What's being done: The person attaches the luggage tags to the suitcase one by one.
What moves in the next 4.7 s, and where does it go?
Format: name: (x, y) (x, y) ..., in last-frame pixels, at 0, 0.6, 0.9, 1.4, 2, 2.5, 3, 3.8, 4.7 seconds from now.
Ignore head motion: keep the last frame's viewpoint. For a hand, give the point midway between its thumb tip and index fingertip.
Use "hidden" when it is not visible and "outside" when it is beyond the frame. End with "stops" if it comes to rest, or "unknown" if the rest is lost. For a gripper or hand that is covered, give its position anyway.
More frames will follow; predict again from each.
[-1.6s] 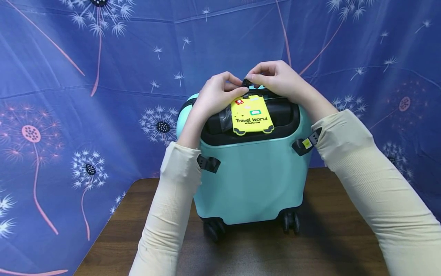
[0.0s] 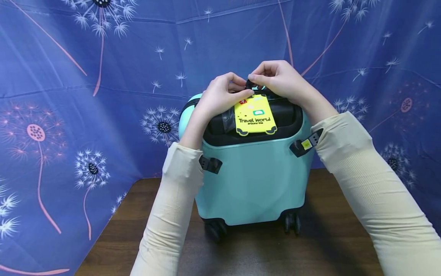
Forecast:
left hand: (253, 87) (254, 88) (253, 87) (254, 88) (250, 87) (246, 82) (260, 124) (252, 123) (249, 119)

